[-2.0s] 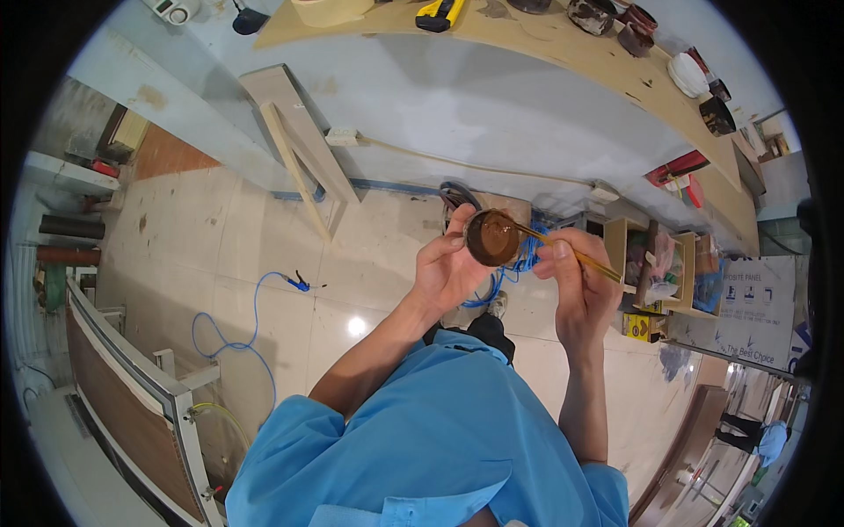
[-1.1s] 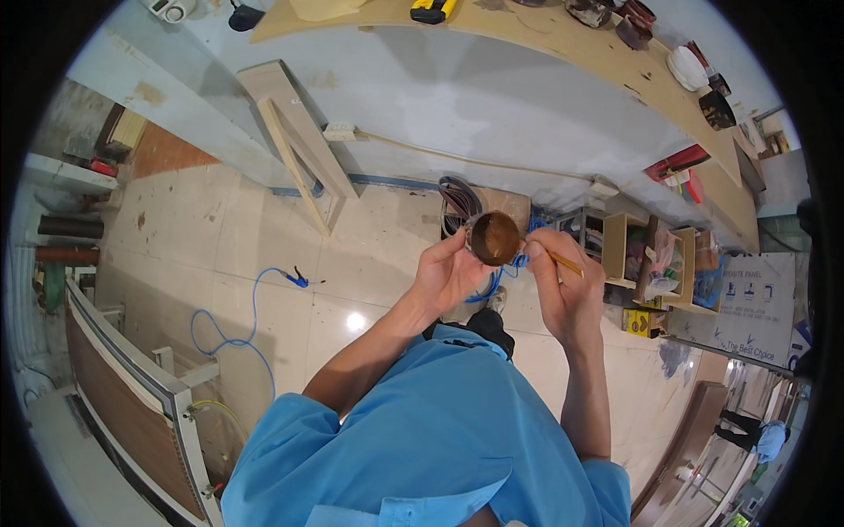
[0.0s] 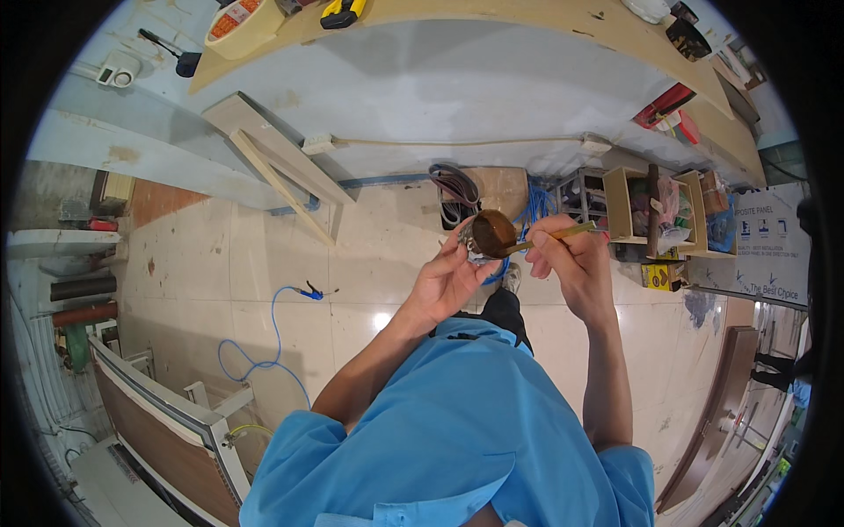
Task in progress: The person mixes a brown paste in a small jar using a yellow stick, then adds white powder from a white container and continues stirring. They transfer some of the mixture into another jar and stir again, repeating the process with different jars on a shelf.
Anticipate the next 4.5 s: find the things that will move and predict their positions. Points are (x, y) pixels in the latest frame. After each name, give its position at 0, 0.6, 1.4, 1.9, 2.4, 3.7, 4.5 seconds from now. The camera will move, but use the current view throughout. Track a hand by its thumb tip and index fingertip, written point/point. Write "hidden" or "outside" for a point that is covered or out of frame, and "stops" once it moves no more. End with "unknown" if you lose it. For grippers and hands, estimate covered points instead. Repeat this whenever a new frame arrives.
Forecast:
jar of brown paste: (491, 235) (481, 233) (484, 237) (482, 232) (482, 229) (514, 221) (509, 207)
yellow stirring stick: (547, 237) (537, 240) (527, 239) (532, 242) (527, 241) (570, 239) (592, 237)
left hand: (459, 244)/(479, 215) (450, 243)/(475, 213) (458, 245)/(481, 214) (456, 241)/(480, 213) (458, 237)/(482, 207) (479, 225)/(510, 191) (478, 216)/(509, 179)
right hand: (537, 233)/(528, 239) (523, 243)/(517, 245) (515, 246)/(513, 239) (518, 247)/(516, 241) (513, 246)/(509, 239) (555, 238)/(552, 232) (580, 238)/(578, 232)

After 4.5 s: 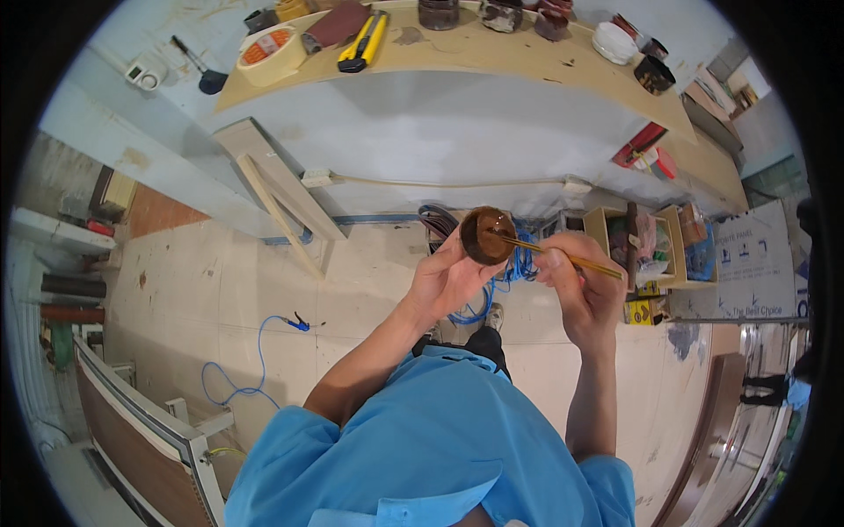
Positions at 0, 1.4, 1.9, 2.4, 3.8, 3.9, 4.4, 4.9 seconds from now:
jar of brown paste: (487, 236) (471, 228) (473, 231) (477, 234) (573, 45) (566, 47) (561, 54) (567, 56)
yellow stirring stick: (555, 254) (532, 252) (543, 232) (556, 234) (592, 5) (585, 7) (575, 15) (578, 14)
left hand: (459, 242)/(487, 212) (438, 240)/(452, 191) (444, 255)/(444, 200) (444, 256)/(452, 205) (581, 78)/(540, 36) (574, 78)/(534, 37) (568, 84)/(532, 40) (573, 85)/(542, 40)
right hand: (544, 255)/(543, 251) (524, 247)/(519, 233) (546, 229)/(529, 227) (539, 229)/(526, 229) (597, 59)/(625, 48) (598, 58)/(620, 42) (609, 63)/(625, 30) (600, 73)/(614, 40)

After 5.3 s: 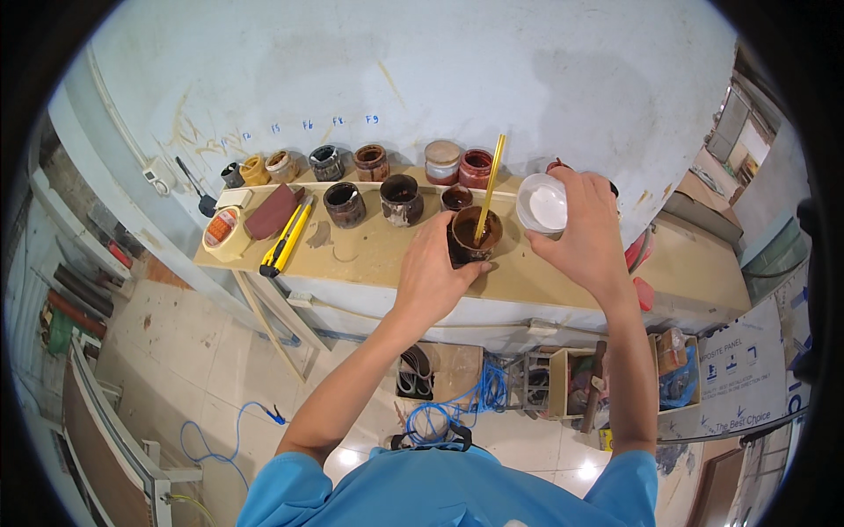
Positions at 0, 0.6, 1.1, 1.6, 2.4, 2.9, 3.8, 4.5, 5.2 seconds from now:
yellow stirring stick: (491, 186) (481, 188) (488, 186) (530, 189) (537, 208) (522, 212) (528, 241) stops
white container: (543, 204) (439, 312) (425, 296) (428, 279) (427, 274) (423, 274) (422, 283) (417, 293) (417, 318)
left hand: (483, 263)/(459, 214) (457, 358)/(430, 276) (445, 337)/(411, 261) (445, 316)/(412, 246) (443, 308)/(411, 240) (436, 302)/(409, 242) (434, 297)/(415, 254) (436, 322)/(395, 265) (433, 361)/(402, 286)
right hand: (541, 231)/(554, 177) (445, 360)/(433, 271) (476, 180)/(493, 189) (542, 157)/(530, 177) (556, 188)/(540, 195) (532, 200)/(520, 201) (512, 238)/(519, 216) (529, 289)/(534, 263) (501, 351)/(495, 345)

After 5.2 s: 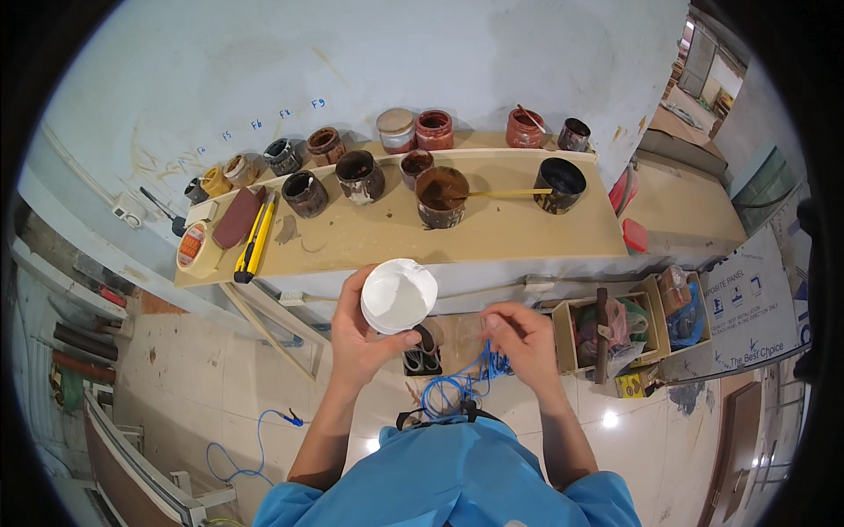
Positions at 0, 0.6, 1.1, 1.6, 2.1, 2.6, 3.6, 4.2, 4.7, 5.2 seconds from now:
white container: (398, 295) (403, 283) (406, 263) (408, 249) (390, 255) (406, 274) (414, 275) (411, 271) (407, 264) (401, 218)
stained cotton swab: (530, 117) (528, 113) (534, 107) (527, 97) (495, 181) (425, 274) (427, 274) (430, 271) (432, 280) (423, 221)
left hand: (421, 337)/(377, 264) (429, 326)/(372, 252) (431, 304)/(376, 235) (434, 292)/(379, 222) (420, 294)/(360, 226) (426, 308)/(377, 248) (428, 305)/(385, 245) (423, 297)/(382, 242) (423, 290)/(374, 238) (406, 248)/(381, 183)
right hand: (493, 315)/(486, 310) (533, 118)/(543, 115) (537, 106)/(550, 115) (538, 96)/(541, 104) (478, 193)/(471, 178) (437, 278)/(436, 271) (436, 276)/(435, 273) (446, 277)/(446, 273) (434, 287)/(433, 284) (424, 222)/(425, 215)

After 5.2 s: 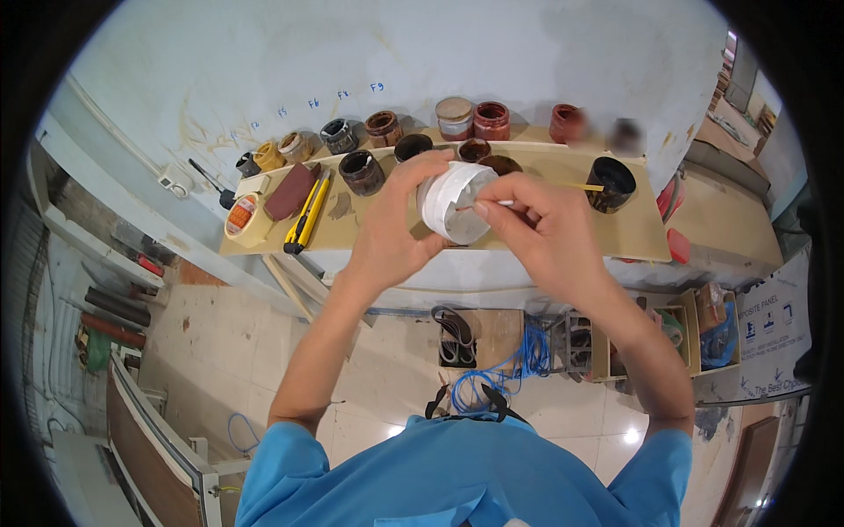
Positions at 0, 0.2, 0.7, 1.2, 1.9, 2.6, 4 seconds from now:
white container: (458, 202) (458, 167) (470, 134) (482, 124) (502, 119) (498, 113) (506, 121)
stained cotton swab: (480, 206) (481, 160) (501, 136) (510, 130) (517, 133) (523, 124) (528, 148)
left hand: (460, 232)/(441, 166) (449, 196)/(447, 131) (455, 155)/(468, 98) (455, 142)/(486, 93) (472, 132)/(508, 87) (479, 127)/(503, 81) (463, 118)/(518, 101)
right hand: (481, 206)/(482, 200) (485, 167)/(483, 157) (505, 140)/(504, 130) (517, 139)/(522, 137) (529, 154)/(531, 145) (535, 130)/(527, 120) (546, 174)/(540, 153)

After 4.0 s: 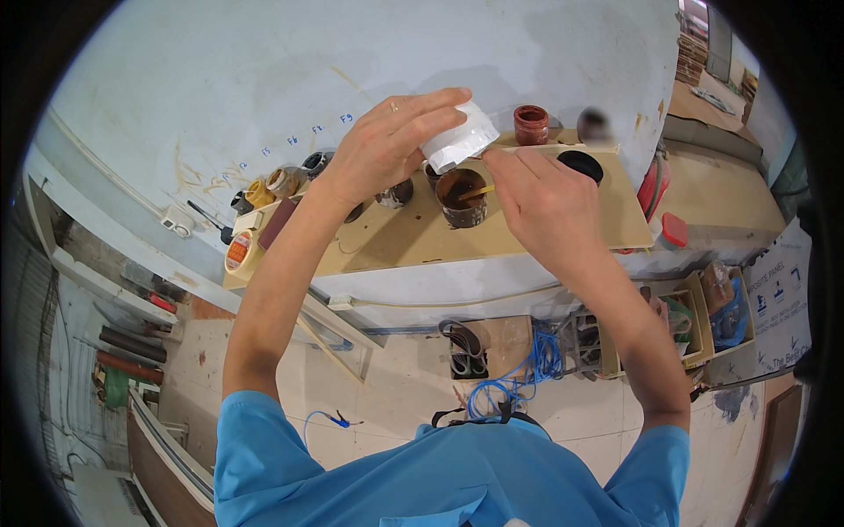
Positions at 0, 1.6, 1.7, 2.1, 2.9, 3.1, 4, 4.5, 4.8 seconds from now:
white container: (458, 134) (460, 152) (460, 153) (460, 152) (451, 145) (437, 138) (427, 138) stops
stained cotton swab: (480, 157) (472, 175) (471, 176) (471, 178) (476, 185) (476, 183) (482, 183) stops
left hand: (421, 138)/(461, 114) (421, 154)/(460, 133) (420, 154)/(460, 133) (419, 155)/(459, 134) (416, 156)/(446, 125) (418, 153)/(430, 111) (428, 177)/(413, 116) (427, 167)/(413, 130) (429, 168)/(417, 124)
right hand: (503, 179)/(492, 160) (492, 191)/(481, 173) (493, 193)/(481, 175) (492, 193)/(481, 176) (500, 199)/(493, 183) (503, 200)/(497, 183) (503, 196)/(504, 186) stops

